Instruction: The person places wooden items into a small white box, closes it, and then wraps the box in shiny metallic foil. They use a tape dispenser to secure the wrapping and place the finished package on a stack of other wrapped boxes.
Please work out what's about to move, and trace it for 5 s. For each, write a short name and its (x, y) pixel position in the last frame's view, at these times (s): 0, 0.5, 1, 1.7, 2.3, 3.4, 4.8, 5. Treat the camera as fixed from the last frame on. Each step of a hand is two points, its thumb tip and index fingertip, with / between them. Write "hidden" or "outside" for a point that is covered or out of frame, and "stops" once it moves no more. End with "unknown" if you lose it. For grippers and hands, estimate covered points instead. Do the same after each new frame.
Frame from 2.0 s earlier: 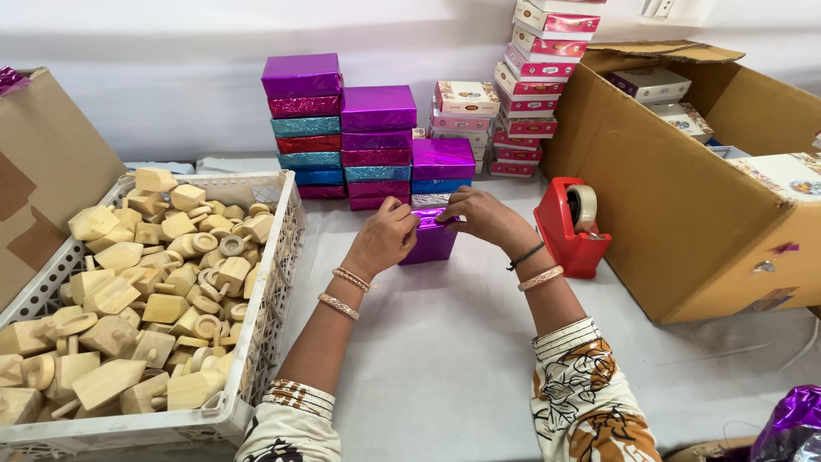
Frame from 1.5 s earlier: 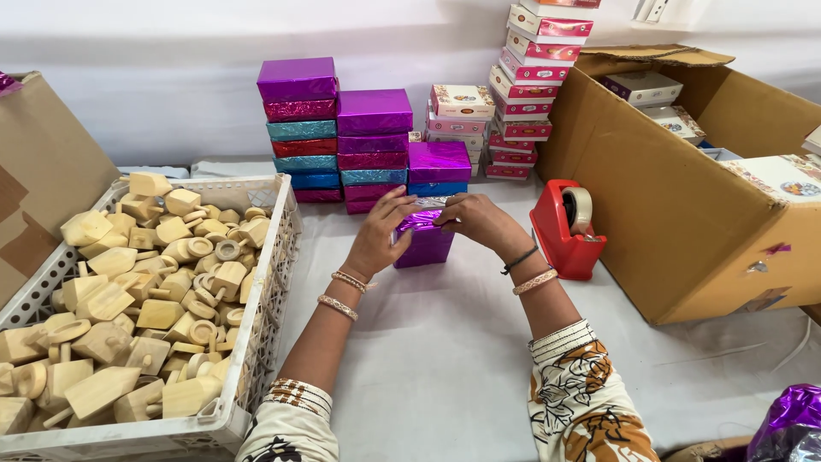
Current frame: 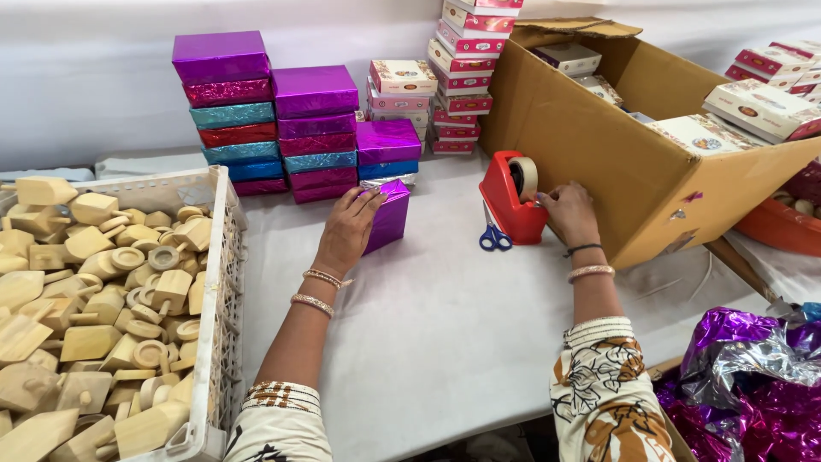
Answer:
piece of clear tape: hidden (539, 195) (541, 210) (447, 208) (385, 191) (386, 186) hidden hidden
right hand: (540, 194)/(549, 200) (546, 189)/(547, 191) (543, 206)/(548, 208) (448, 207)/(451, 208) (387, 186)/(396, 186) (390, 186)/(392, 178) (540, 163)/(545, 164) (551, 183)/(559, 192)

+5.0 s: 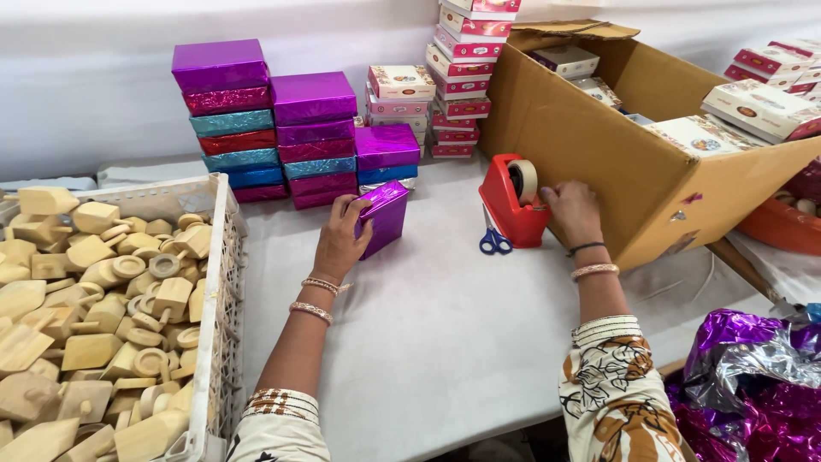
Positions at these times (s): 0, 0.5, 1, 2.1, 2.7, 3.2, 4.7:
purple foil-wrapped box: (384, 217) (384, 217) (383, 217) (385, 216) (381, 219) (381, 223) (358, 223)
piece of clear tape: hidden hidden (536, 199) (541, 222) (385, 194) (366, 197) hidden
left hand: (370, 221)/(366, 202) (370, 221)/(364, 204) (370, 222)/(364, 205) (372, 220)/(365, 204) (370, 222)/(360, 204) (371, 221)/(363, 201) (390, 241)/(395, 224)
right hand: (545, 189)/(553, 198) (543, 194)/(545, 200) (545, 194)/(544, 197) (541, 221)/(541, 221) (390, 195)/(390, 192) (372, 197)/(373, 192) (397, 197)/(392, 202)

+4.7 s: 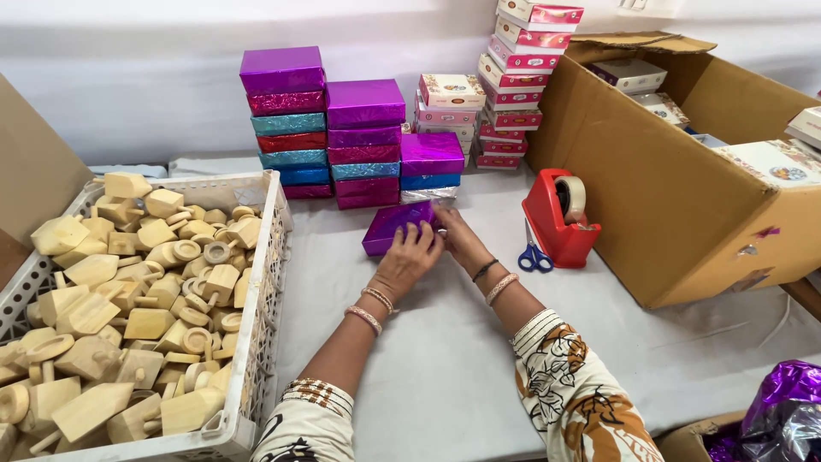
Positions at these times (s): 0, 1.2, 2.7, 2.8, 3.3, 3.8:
purple foil-wrapped box: (396, 227) (417, 227) (448, 133) (440, 128) (428, 134) (428, 134)
left hand: (427, 247)/(433, 231) (387, 224)/(379, 203) (369, 218)/(366, 212) (370, 219)/(366, 213) (371, 224)/(366, 217) (373, 226)/(369, 221)
right hand: (437, 204)/(431, 209) (452, 206)/(432, 208) (479, 134)/(483, 134) (470, 128)/(475, 128) (457, 129)/(456, 146) (480, 115)/(483, 114)

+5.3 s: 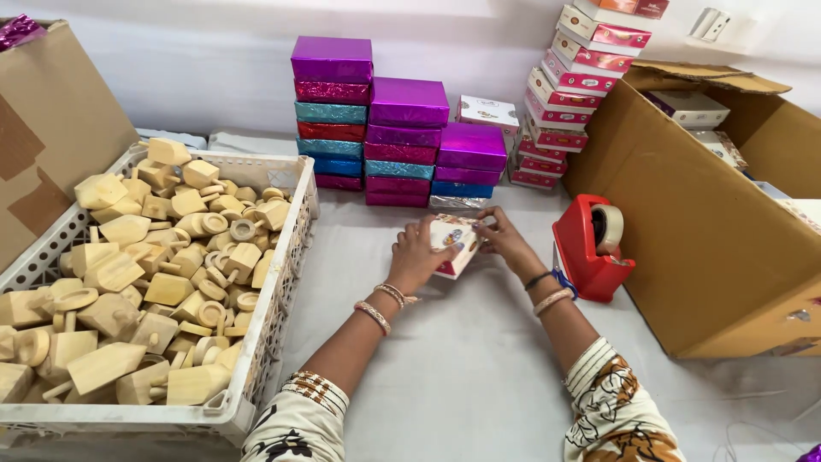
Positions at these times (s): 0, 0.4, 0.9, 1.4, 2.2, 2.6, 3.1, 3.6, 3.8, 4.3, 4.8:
printed box lid with red sides: (452, 241) (450, 231) (398, 218) (389, 246) (372, 239) stops
white box tray: (459, 263) (455, 254) (439, 254) (444, 259) (441, 251) (442, 255) (444, 257) (445, 260) (444, 261) (436, 260) (433, 261)
left hand: (458, 251)/(431, 216) (448, 243)/(428, 209) (378, 207)/(390, 216) (393, 224)/(381, 207) (381, 75)/(369, 61) (188, 175)/(163, 168) (137, 293)/(146, 270) (151, 282)/(168, 272) (155, 280)/(171, 271) (137, 286)/(170, 272) (135, 283)/(162, 273)
right hand: (476, 224)/(478, 217) (476, 225)/(469, 214) (474, 238)/(470, 231) (473, 240)/(470, 230) (460, 243)/(469, 226) (462, 234)/(462, 225) (460, 241)/(466, 228) (474, 225)/(469, 236) (460, 241)/(467, 234) (465, 240)/(466, 236) (475, 227)/(468, 241)

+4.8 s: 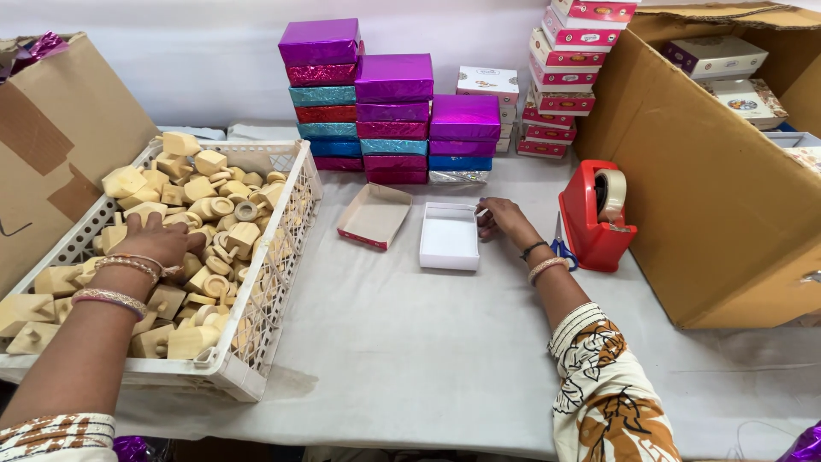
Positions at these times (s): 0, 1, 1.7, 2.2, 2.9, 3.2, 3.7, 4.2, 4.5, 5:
printed box lid with red sides: (375, 216) (388, 220) (430, 176) (452, 225) outside (798, 101) stops
white box tray: (449, 236) (447, 234) (450, 237) (447, 256) outside (806, 123) stops
printed box lid with red sides: hidden hidden hidden outside outside outside outside outside (451, 171) (451, 221)
white box tray: hidden hidden hidden hidden hidden hidden hidden (768, 6) (469, 190) (460, 251)
left hand: (174, 259)/(196, 251) (388, 237)/(377, 214) (398, 180)/(408, 171) (428, 225)/(425, 234) (441, 213)/(444, 217) (443, 219)/(443, 222) (436, 220)/(438, 221) (427, 198)/(431, 202) (432, 214)/(434, 175) (440, 246)/(444, 191)
right hand: (483, 199)/(477, 214) (474, 203)/(474, 205) (484, 186)/(466, 204) (468, 214)/(466, 195) outside outside outside outside (497, 195)/(493, 159) (464, 252)/(459, 212)

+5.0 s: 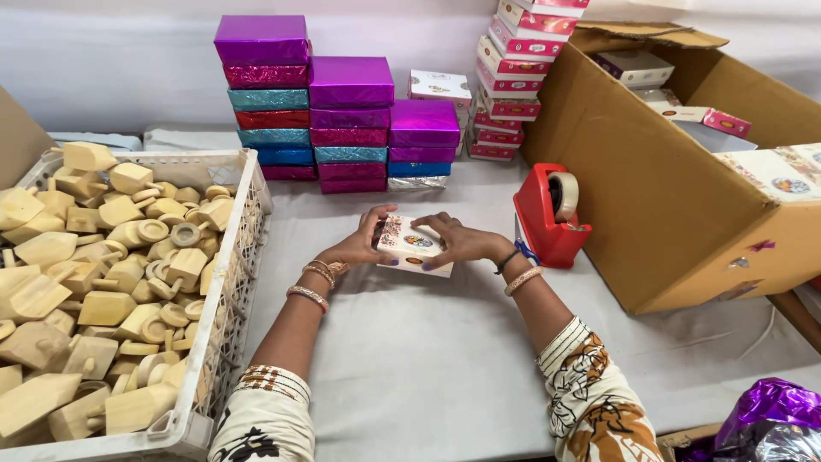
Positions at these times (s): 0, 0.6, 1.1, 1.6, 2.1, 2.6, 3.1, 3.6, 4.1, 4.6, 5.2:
printed box lid with red sides: (414, 243) (428, 225) (450, 212) (475, 225) (481, 239) (490, 238) (498, 227) (496, 225) (492, 225) stops
wooden spinning top: hidden hidden hidden hidden hidden (60, 234) (407, 215) (437, 265) (445, 263) stops
left hand: (397, 264)/(395, 205) (396, 258)/(388, 193) (374, 260)/(391, 234) (378, 220)/(386, 218) (124, 214)/(118, 206) (81, 313)/(78, 265) (395, 230)/(413, 197) (446, 254)/(433, 242) (449, 238)/(435, 232) (133, 193)/(124, 185) (104, 224)/(100, 188)
right hand: (425, 271)/(414, 227) (438, 237)/(423, 206) (479, 199)/(461, 205) (492, 230)/(493, 226) (476, 218)/(491, 222) (470, 224)/(482, 226) (455, 237)/(459, 232) (452, 234)/(451, 229) (449, 235)/(448, 224) (446, 230)/(438, 229) (454, 234)/(445, 231)

